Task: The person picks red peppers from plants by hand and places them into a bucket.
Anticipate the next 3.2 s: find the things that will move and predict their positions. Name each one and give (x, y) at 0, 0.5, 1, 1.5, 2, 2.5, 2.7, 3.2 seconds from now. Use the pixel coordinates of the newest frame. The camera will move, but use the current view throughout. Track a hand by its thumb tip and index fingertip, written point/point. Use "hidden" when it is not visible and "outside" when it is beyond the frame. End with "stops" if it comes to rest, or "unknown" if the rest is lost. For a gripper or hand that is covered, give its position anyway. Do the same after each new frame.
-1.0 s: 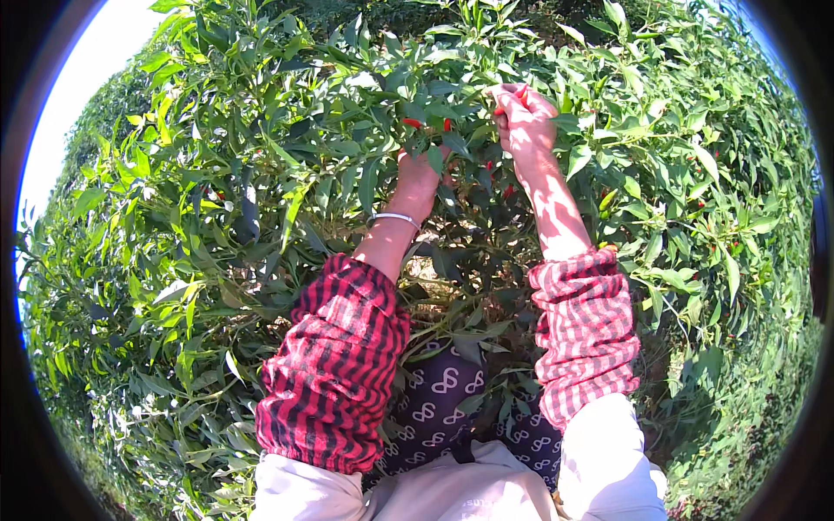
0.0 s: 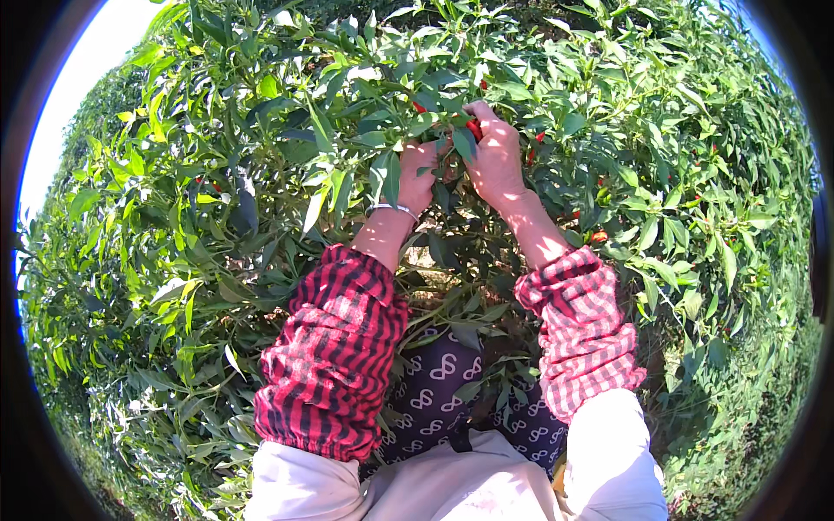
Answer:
bunch of red peppers: (474, 129) (507, 121) (510, 148) (499, 116) (492, 133) (593, 301) (596, 312) (593, 350)
left hand: (445, 138)/(450, 138) (433, 121)/(439, 110) (432, 114)/(429, 107) (438, 126)/(440, 114) (439, 116)/(434, 113) (617, 310)/(601, 265) (595, 317)/(599, 299) (593, 335)/(597, 330)
right hand: (455, 128)/(462, 114) (478, 118)/(476, 121) (490, 147)/(485, 152) (472, 108)/(478, 122) (460, 127)/(468, 127) (621, 271)/(601, 268) (623, 296)/(604, 294) (623, 329)/(605, 323)

